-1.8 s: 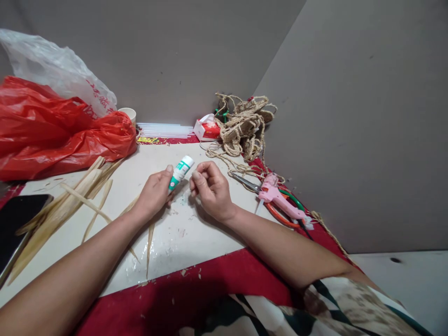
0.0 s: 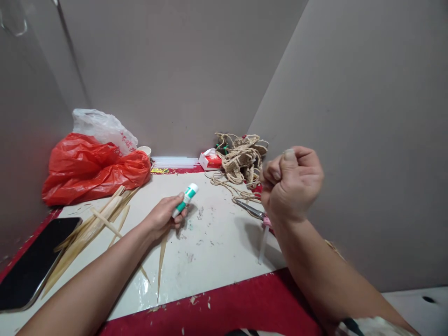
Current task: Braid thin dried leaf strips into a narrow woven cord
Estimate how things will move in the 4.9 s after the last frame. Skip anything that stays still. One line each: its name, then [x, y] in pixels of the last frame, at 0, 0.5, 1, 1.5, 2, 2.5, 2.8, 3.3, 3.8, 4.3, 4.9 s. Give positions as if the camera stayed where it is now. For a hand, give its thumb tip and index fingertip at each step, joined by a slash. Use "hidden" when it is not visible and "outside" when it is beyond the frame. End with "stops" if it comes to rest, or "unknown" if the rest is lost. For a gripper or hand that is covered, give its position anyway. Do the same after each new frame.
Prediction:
green and white glue stick wound with thread: [186, 200] [170, 188] [195, 214] [166, 187] [159, 187] [173, 201] [176, 212] [178, 228] [189, 240] [184, 238] [188, 237]
pink hot glue gun: [268, 222] [268, 222] [268, 222] [268, 222] [268, 222] [268, 222] [268, 222] [289, 225] [341, 264] [341, 264] [293, 227]
thin white thread: hidden hidden [270, 177] [266, 173] [220, 176] [191, 199] hidden hidden hidden hidden hidden
left hand: [188, 195]/[186, 208] [166, 181]/[176, 194] [197, 210]/[187, 226] [164, 179]/[173, 182] [165, 180]/[169, 183] [178, 191]/[186, 189] [179, 202]/[186, 203] [181, 215]/[192, 219] [194, 226]/[204, 232] [192, 225]/[200, 229] [194, 227]/[201, 230]
right hand: [284, 150]/[288, 156] [284, 144]/[289, 153] [327, 136]/[329, 147] [289, 141]/[296, 149] [257, 160]/[266, 165] [266, 189]/[271, 188] [316, 219]/[311, 217] [293, 236]/[289, 228] [253, 254]/[240, 235] [245, 270]/[233, 261] [295, 239]/[289, 224]

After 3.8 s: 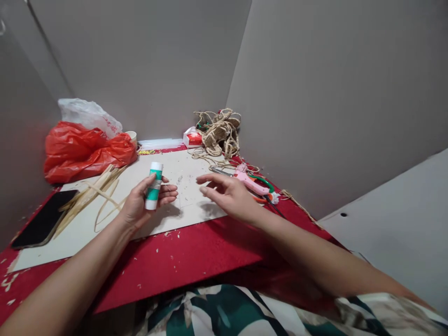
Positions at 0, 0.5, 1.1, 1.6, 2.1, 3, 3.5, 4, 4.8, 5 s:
small red-handled scissors: hidden hidden hidden hidden [243, 162] [240, 160] [243, 161] [256, 161] [253, 144] [254, 139]
pink hot glue gun: [251, 182] [251, 182] [252, 179] [239, 184] stops
left hand: [157, 175]/[166, 181] [156, 175]/[164, 180] [161, 181]/[168, 184] stops
right hand: [200, 189]/[195, 181] [197, 204]/[193, 203] [250, 187]/[249, 179] [258, 171]/[256, 172] [242, 173]/[252, 175] [243, 174]/[243, 168] [253, 163]/[245, 154] [263, 158]/[252, 151] [259, 143]/[257, 129] [260, 138]/[260, 122]

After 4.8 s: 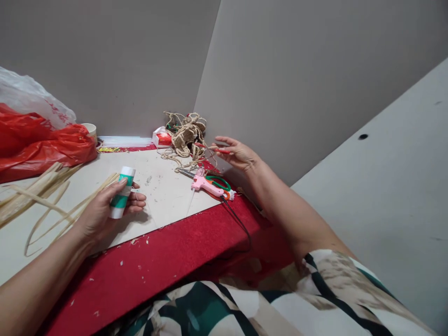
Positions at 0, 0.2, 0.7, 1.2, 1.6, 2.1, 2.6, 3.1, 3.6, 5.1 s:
green and white glue stick wound with thread: [122, 192] [121, 192] [120, 192] [119, 191] [106, 186] [106, 186] [107, 186] [126, 188] [134, 189] [121, 186]
small red-handled scissors: [218, 148] [219, 143] [202, 154] [154, 177] [146, 172] [142, 179] [140, 179] [143, 185] [148, 195] [146, 203]
left hand: [130, 182]/[136, 186] [129, 182]/[136, 187] [127, 180]/[135, 187] [140, 192]/[133, 191] [133, 186]/[123, 183] [133, 186]/[122, 184] [134, 185]/[125, 185] [148, 196]/[140, 192] [151, 201]/[147, 195] [122, 177]/[126, 182]
right hand: [223, 148]/[221, 135] [223, 143]/[223, 129] [202, 153]/[198, 136] [168, 174]/[158, 162] [167, 170]/[161, 171] [149, 192]/[144, 190] [141, 197]/[137, 190] [143, 192]/[146, 201] [142, 195]/[147, 205] [148, 197]/[145, 231]

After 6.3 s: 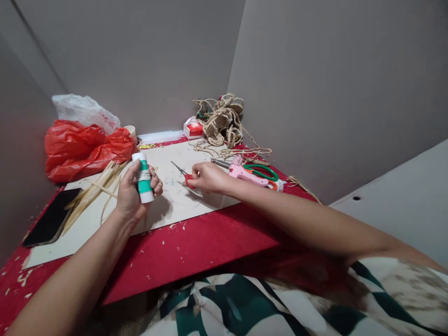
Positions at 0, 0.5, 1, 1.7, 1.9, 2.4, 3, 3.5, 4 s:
green and white glue stick wound with thread: [143, 177] [141, 176] [166, 169] [251, 146] [257, 153] stops
small red-handled scissors: [186, 175] [175, 184] [175, 184] [175, 184] [175, 184] [175, 184] [185, 172] [259, 135] [255, 154]
thin white thread: hidden hidden hidden [158, 169] [159, 169] hidden hidden hidden [184, 143]
right hand: [184, 185]/[196, 183] [175, 178]/[177, 180] [165, 188]/[165, 189] [248, 136]/[252, 140] [201, 155]/[198, 154] [180, 176]/[184, 181] [192, 179]/[196, 176] [257, 132]/[258, 138] [209, 140]/[215, 144]

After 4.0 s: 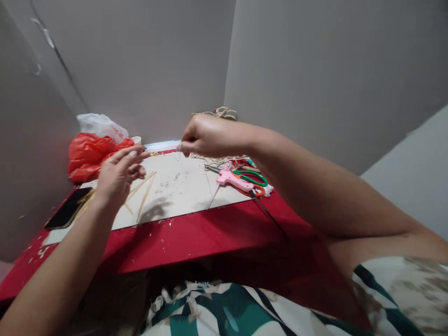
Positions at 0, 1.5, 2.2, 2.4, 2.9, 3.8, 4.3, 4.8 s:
thin white thread: [162, 149] [147, 183] [145, 182] [146, 181] [146, 182] [138, 174] [138, 181] [138, 185]
left hand: [140, 155]/[141, 152] [159, 195]/[155, 200] [155, 196]/[157, 199] [155, 196]/[157, 198] [151, 202]/[157, 205] [144, 179]/[141, 186] [136, 179]/[136, 186] [138, 182]/[139, 189]
right hand: [180, 147]/[186, 150] [137, 168]/[151, 168] [135, 166]/[147, 166] [135, 164]/[148, 163] [136, 159]/[147, 163] [127, 166]/[142, 168] [136, 172]/[140, 175] [135, 179]/[138, 181]

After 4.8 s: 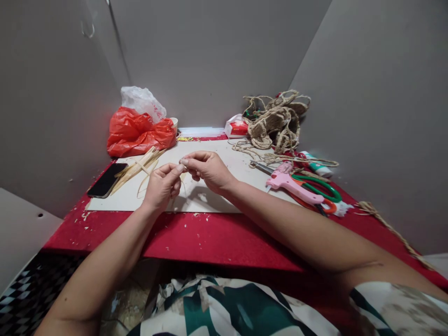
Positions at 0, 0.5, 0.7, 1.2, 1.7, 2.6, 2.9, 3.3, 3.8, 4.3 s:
thin white thread: [183, 169] [182, 170] [185, 171] [180, 169] [182, 170] [185, 188] [184, 175] [197, 164] [227, 149] [219, 154]
left hand: [185, 166]/[183, 173] [179, 163]/[181, 171] [183, 166]/[184, 173] [180, 164]/[177, 171] [183, 166]/[176, 170] [186, 166]/[180, 175] [189, 168]/[184, 174] [192, 174]/[190, 178] [177, 156]/[174, 158] [185, 163]/[184, 161]
right hand: [181, 161]/[182, 164] [184, 162]/[186, 166] [185, 161]/[187, 163] [186, 168]/[188, 170] [185, 168]/[189, 170] [181, 167]/[171, 165] [184, 164]/[175, 168] [203, 136]/[199, 150] [236, 101]/[231, 116] [221, 129]/[219, 135]

